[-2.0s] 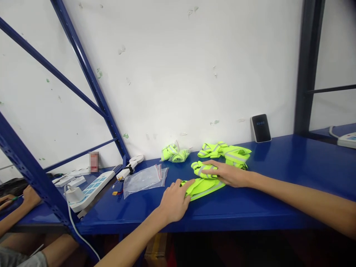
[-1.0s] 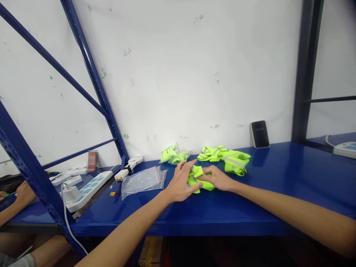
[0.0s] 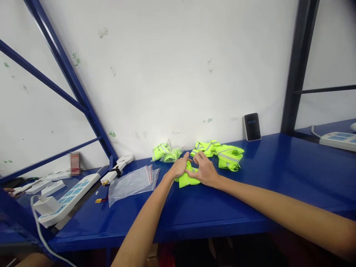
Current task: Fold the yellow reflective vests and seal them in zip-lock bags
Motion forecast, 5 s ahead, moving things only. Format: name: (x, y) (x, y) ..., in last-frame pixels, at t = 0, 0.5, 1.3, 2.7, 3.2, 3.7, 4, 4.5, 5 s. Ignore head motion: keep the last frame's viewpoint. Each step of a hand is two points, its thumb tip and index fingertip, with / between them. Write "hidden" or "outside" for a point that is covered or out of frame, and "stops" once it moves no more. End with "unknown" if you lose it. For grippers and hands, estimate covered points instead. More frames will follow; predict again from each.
yellow reflective vest: (189, 177) (191, 166) (189, 168) (198, 167) (196, 167) (195, 165) (200, 163) stops
clear zip-lock bag: (131, 184) (131, 184) (131, 184) (130, 185) (131, 183) (158, 168) (163, 175) (164, 176) (160, 176)
left hand: (189, 153)/(192, 163) (179, 148)/(184, 157) (183, 149)/(181, 145) (144, 171)/(141, 169) (142, 165)/(144, 165) (161, 152)/(166, 154) (173, 155)/(177, 154) (179, 172)/(181, 165) (179, 166)/(182, 168)
right hand: (188, 170)/(194, 167) (189, 176)/(185, 163) (189, 176)/(182, 155) (200, 158)/(196, 159) (201, 155)/(195, 157) (200, 154)/(194, 156) (203, 152)/(198, 154) (204, 152)/(199, 156) (204, 154)/(205, 162)

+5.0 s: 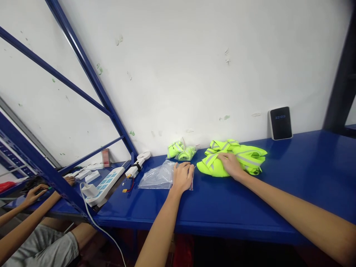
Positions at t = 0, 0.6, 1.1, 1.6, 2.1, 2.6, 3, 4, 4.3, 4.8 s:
yellow reflective vest: (214, 166) (209, 172) (208, 175) (208, 173) (211, 170) (211, 165) (211, 165) (213, 169) (213, 168) (214, 172)
clear zip-lock bag: (174, 174) (173, 174) (174, 173) (176, 171) (177, 172) (182, 164) (178, 166) (184, 167) (184, 169) (186, 174)
left hand: (192, 166)/(196, 168) (185, 162)/(191, 159) (184, 162)/(191, 161) (192, 166)/(197, 163) (194, 169)/(197, 159) (207, 176)/(199, 155) (195, 172)/(195, 154) (204, 179)/(202, 157) (211, 182)/(202, 157) (215, 185)/(205, 161)
right hand: (218, 155)/(220, 163) (213, 160)/(212, 167) (212, 168)/(205, 166) (211, 164)/(206, 164) (214, 158)/(212, 164) (214, 157)/(209, 154) (215, 154)/(210, 153) (215, 160)/(207, 156) (214, 157)/(208, 157) (213, 159)/(210, 164)

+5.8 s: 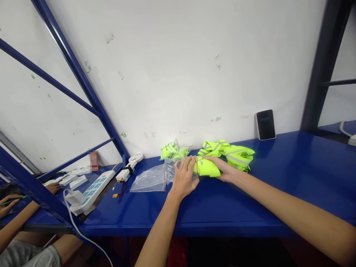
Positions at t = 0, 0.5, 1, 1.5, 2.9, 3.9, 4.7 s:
yellow reflective vest: (207, 168) (207, 169) (202, 171) (201, 172) (202, 178) (191, 170) (197, 171)
clear zip-lock bag: (179, 170) (180, 170) (181, 171) (186, 171) (193, 174) (190, 170) (195, 169)
left hand: (196, 176)/(197, 157) (197, 178)/(199, 159) (197, 181)/(195, 157) (201, 183)/(196, 158) (213, 190)/(204, 163) (217, 184)/(213, 163) (198, 155)/(199, 157)
right hand: (202, 157)/(199, 158) (201, 158)/(201, 160) (198, 167)/(199, 161) (199, 171)/(196, 155) (197, 172)/(194, 168) (205, 167)/(200, 167) (206, 157)/(206, 164)

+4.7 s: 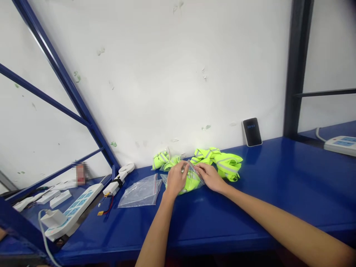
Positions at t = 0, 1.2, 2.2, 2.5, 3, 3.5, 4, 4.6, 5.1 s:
right hand: (195, 166)/(196, 174) (193, 170)/(190, 173) (192, 172)/(190, 175) stops

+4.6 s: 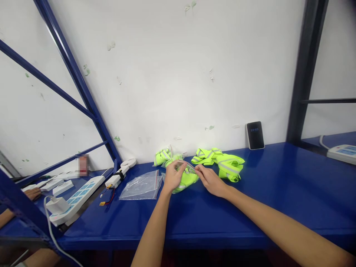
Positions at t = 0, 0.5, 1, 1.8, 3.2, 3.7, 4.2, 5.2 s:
yellow reflective vest: (186, 179) (186, 180) (186, 180) (188, 179) (171, 161) (148, 166) stops
clear zip-lock bag: (185, 177) (185, 178) (185, 178) (187, 177) (172, 158) (149, 166) stops
yellow reflective vest: (230, 166) (230, 166) (230, 166) (230, 166) (230, 166) (225, 166) (200, 168) (190, 168)
left hand: (186, 163)/(188, 164) (188, 165)/(190, 166) (187, 164)/(190, 166) (188, 164)/(191, 167) (172, 168)/(168, 151) (175, 164)/(177, 157) (200, 177)/(195, 161) (189, 169)/(174, 157)
right hand: (197, 171)/(197, 175) (196, 171)/(196, 175) (194, 172)/(195, 175) (194, 173)/(195, 174) (204, 161)/(200, 158) (225, 174)/(220, 160) (204, 163)/(202, 153) (200, 161)/(200, 157)

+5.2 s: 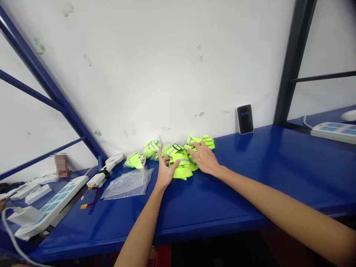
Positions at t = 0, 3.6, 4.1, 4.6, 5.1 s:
yellow reflective vest: (180, 162) (184, 194) (191, 201) stops
left hand: (179, 162)/(163, 150) (171, 147)/(178, 152) (174, 155)/(177, 155) (178, 155)/(180, 153) unknown
right hand: (191, 153)/(191, 148) (186, 148)/(186, 151) (188, 157)/(184, 159) (188, 154)/(187, 156) (189, 159)/(185, 162)

